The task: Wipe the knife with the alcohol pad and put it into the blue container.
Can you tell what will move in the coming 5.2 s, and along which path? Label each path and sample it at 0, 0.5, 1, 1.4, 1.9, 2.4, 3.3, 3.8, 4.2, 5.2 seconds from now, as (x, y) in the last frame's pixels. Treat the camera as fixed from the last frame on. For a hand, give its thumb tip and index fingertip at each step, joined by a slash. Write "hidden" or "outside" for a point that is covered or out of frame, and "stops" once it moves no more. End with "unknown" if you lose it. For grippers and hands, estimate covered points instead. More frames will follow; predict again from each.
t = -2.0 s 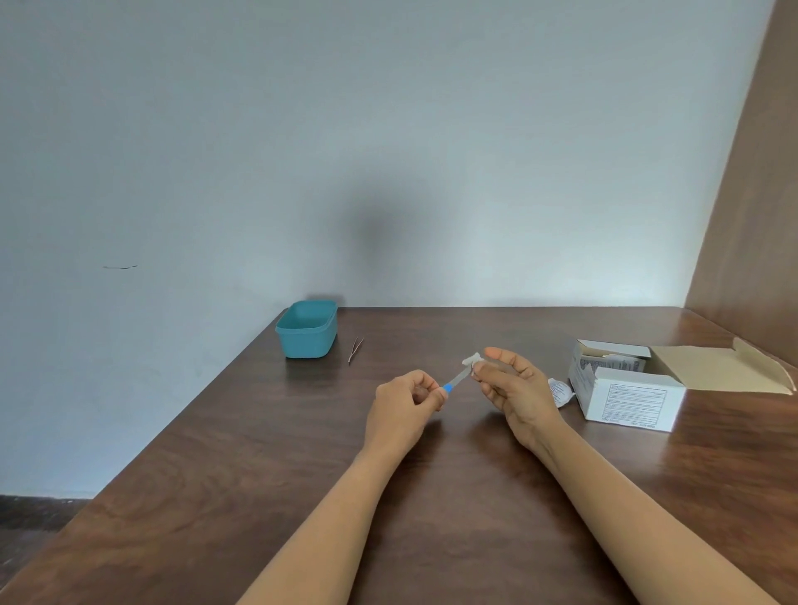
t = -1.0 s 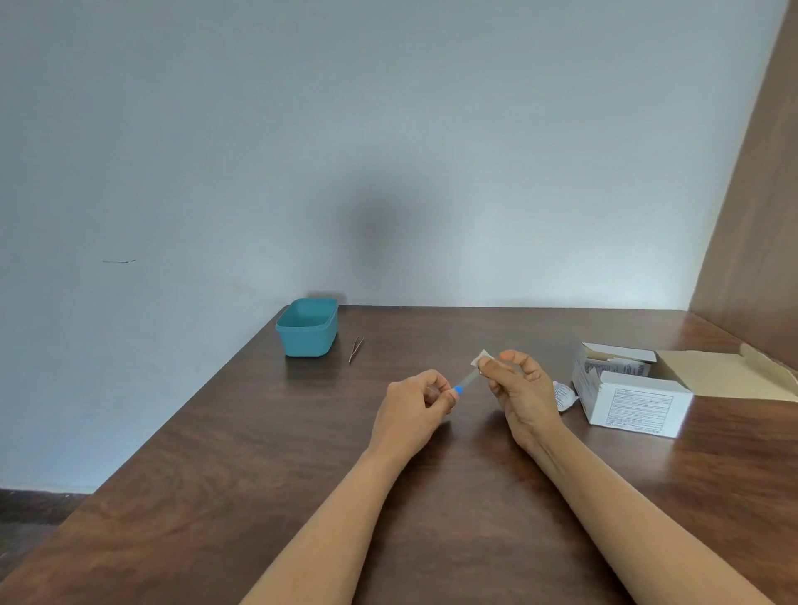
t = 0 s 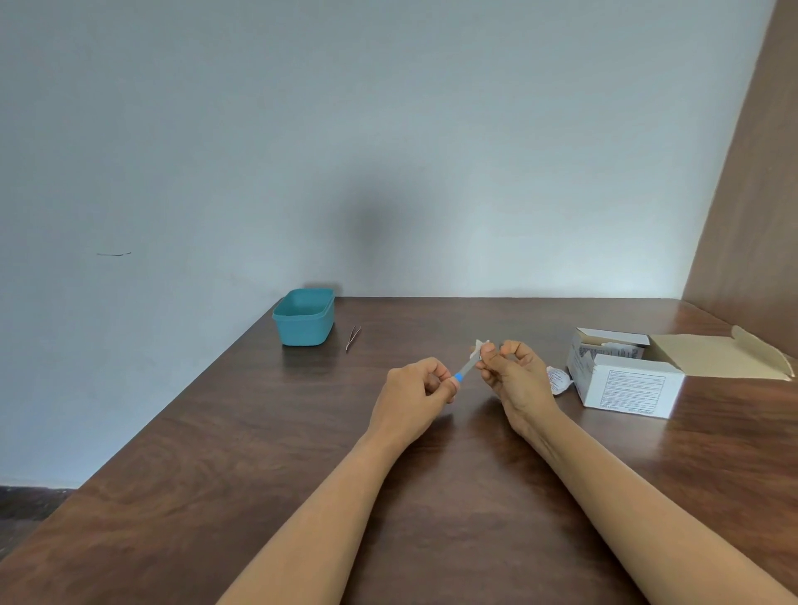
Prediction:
white alcohol pad: (479, 348) (475, 349) (478, 344) (461, 351) (469, 344) (473, 346) (472, 349) (468, 348) (461, 354) (458, 357)
left hand: (457, 378)/(450, 389) (456, 381)/(449, 391) (456, 375)/(451, 386) (456, 370)/(451, 379) (462, 378)/(455, 386) (462, 378)/(455, 385) (457, 382)/(450, 389) (463, 375)/(463, 385) stops
right hand: (480, 346)/(501, 351) (479, 344)/(500, 350) (482, 344)/(496, 349) (458, 354)/(482, 348) (474, 349)/(483, 340) (470, 343)/(489, 344) (461, 352)/(476, 350) (473, 344)/(485, 343) (470, 354)/(472, 344) (462, 355)/(477, 347)

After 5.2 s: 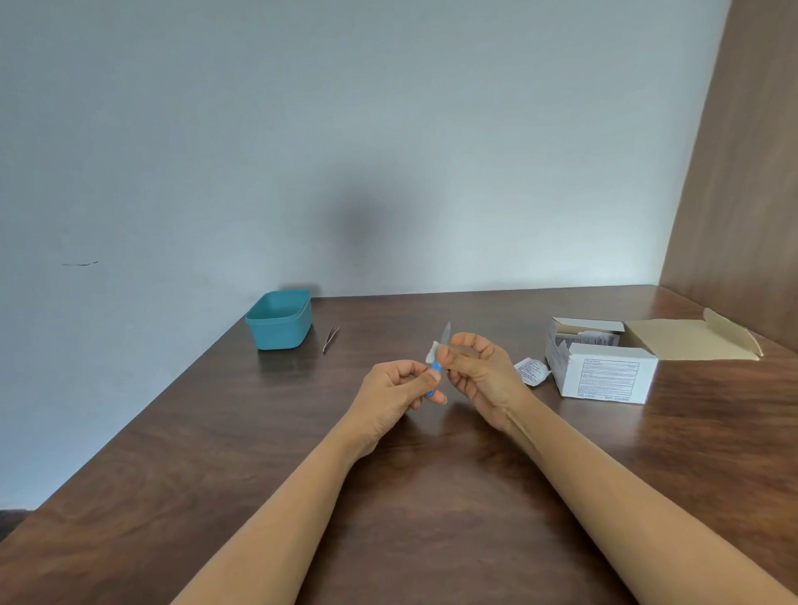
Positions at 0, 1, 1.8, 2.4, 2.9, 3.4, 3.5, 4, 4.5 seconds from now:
small knife with blue handle: (439, 359) (429, 343) (424, 348) (428, 348) (428, 356) (418, 372) (418, 371) (413, 364) (416, 369)
white alcohol pad: (433, 353) (436, 352) (434, 354) (423, 359) (423, 367) (420, 380) (419, 381) (418, 370) (418, 374)
left hand: (437, 372)/(443, 381) (426, 361)/(426, 364) (423, 361)/(416, 367) (423, 373)/(415, 372) (404, 339)/(412, 337) (413, 352)/(424, 342) (411, 353)/(421, 341) stops
right hand: (436, 351)/(452, 342) (432, 355)/(441, 345) (429, 360)/(429, 344) (420, 362)/(419, 358) (420, 365)/(419, 366) (414, 386)/(408, 382) (413, 384)/(407, 383) (410, 367)/(411, 387) (411, 372)/(407, 387)

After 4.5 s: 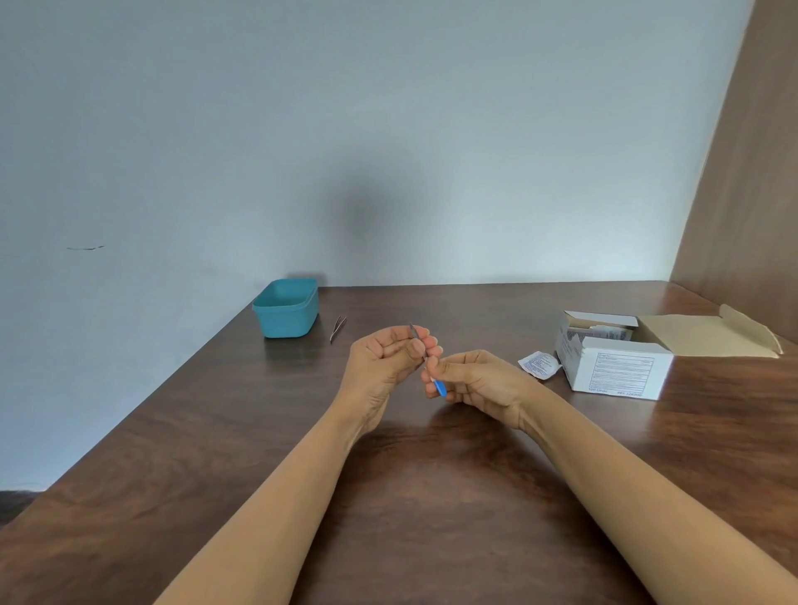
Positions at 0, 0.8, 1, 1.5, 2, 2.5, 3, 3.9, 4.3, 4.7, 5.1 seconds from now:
small knife with blue handle: (428, 361) (427, 358) (431, 360) (414, 345) (413, 347) (409, 350) (411, 347) (404, 342) (404, 345) (413, 349) (426, 355)
left hand: (423, 345)/(428, 332) (425, 344)/(427, 330) (430, 348)/(433, 334) (409, 333)/(411, 319) (410, 334)/(411, 324) (407, 332)/(403, 323) (409, 329)/(404, 320) (400, 325)/(394, 319) (401, 328)/(395, 322) (414, 333)/(406, 329) (427, 339)/(421, 337)

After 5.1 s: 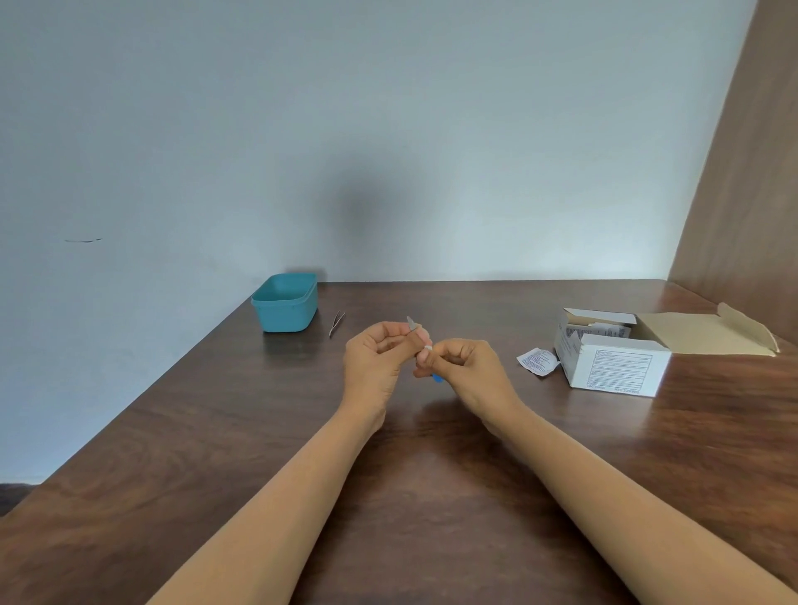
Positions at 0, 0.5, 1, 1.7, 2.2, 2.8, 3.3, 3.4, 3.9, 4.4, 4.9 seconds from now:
small knife with blue handle: (425, 351) (450, 331) (446, 330) (446, 332) (452, 331) (453, 331) (461, 333) (463, 331) (430, 331) (305, 283) (278, 270)
white alcohol pad: (426, 351) (433, 343) (439, 336) (445, 329) (447, 328) (454, 317) (468, 313) (469, 311) (492, 311) (427, 335) (395, 316)
left hand: (426, 334)/(421, 332) (440, 346)/(443, 345) (446, 352)/(451, 360) (448, 351)/(455, 361) (446, 348)/(455, 359) (448, 350)/(448, 361) (457, 353)/(459, 365) (457, 352)/(461, 364) (431, 343)/(430, 356) (305, 289)/(297, 297) (264, 281)/(244, 274)
right hand: (416, 351)/(413, 365) (445, 325)/(434, 324) (438, 333)/(437, 323) (443, 332)/(432, 336) (448, 321)/(440, 331) (453, 315)/(440, 325) (472, 298)/(460, 312) (476, 297)/(462, 309) (499, 296)/(490, 306) (425, 321)/(423, 335) (395, 301)/(395, 317)

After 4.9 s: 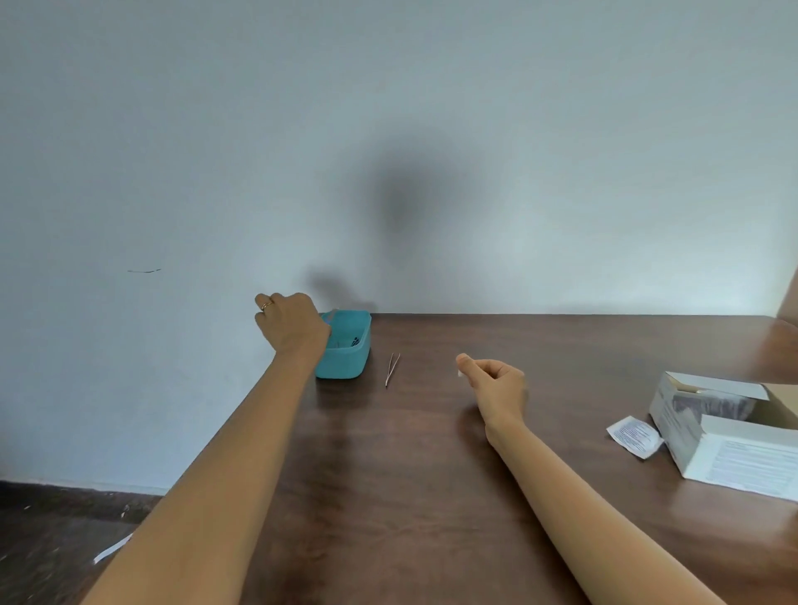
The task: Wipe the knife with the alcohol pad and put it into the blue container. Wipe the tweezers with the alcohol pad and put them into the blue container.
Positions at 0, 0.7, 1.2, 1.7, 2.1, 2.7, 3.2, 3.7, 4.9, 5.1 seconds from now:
white alcohol pad: (460, 372) (444, 379) (453, 373) (468, 367) (493, 380) (514, 402) (514, 400) (521, 392) (533, 392) (531, 399)
metal tweezers: (391, 369) (391, 369) (402, 364) (413, 359) (443, 375) (489, 405) (494, 409) (501, 409) (514, 415) (515, 415)
left hand: (318, 327)/(297, 319) (328, 337)/(314, 326) (398, 336)/(391, 334) (400, 362)/(395, 366) (431, 393)/(443, 400) (467, 422)/(474, 433) (472, 422)/(480, 429) (484, 420)/(493, 429) (502, 430)/(503, 441) (500, 429)/(502, 438)
right hand: (460, 354)/(459, 372) (443, 359)/(445, 381) (450, 356)/(451, 377) (467, 353)/(466, 369) (492, 373)/(489, 382) (513, 406)/(519, 401) (519, 396)/(519, 395) (520, 393)/(523, 387) (534, 390)/(565, 398) (526, 390)/(563, 400)

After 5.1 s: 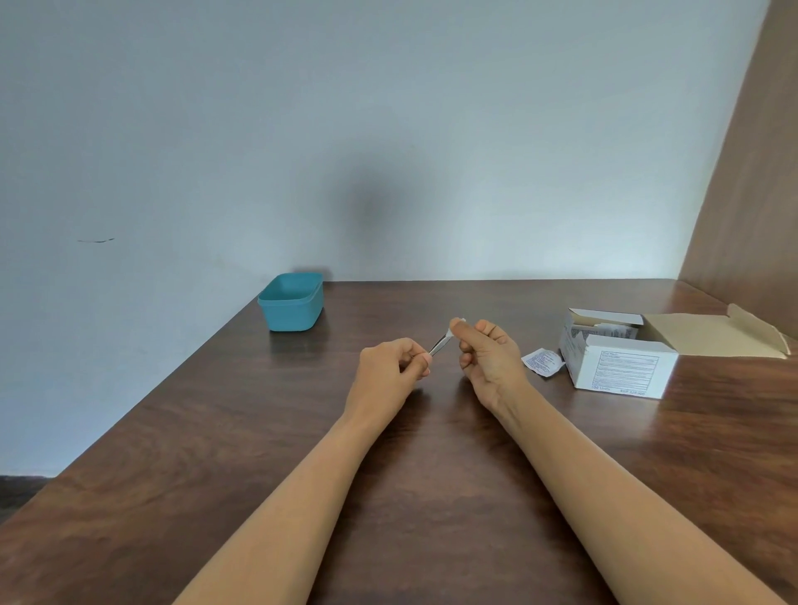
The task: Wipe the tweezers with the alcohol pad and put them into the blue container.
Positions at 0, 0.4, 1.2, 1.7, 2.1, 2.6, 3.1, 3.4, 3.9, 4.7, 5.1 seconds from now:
white alcohol pad: (454, 328) (456, 323) (454, 328) (447, 336) (444, 331) (449, 328) (448, 333) (434, 339) (445, 331) (429, 343) (442, 341)
right hand: (450, 322)/(479, 328) (457, 321)/(483, 328) (455, 321)/(489, 333) (447, 324)/(486, 334) (445, 326)/(482, 330) (449, 325)/(488, 330) (447, 326)/(484, 336) (432, 334)/(472, 337) (445, 323)/(477, 328) (427, 336)/(457, 345) (441, 332)/(471, 338)

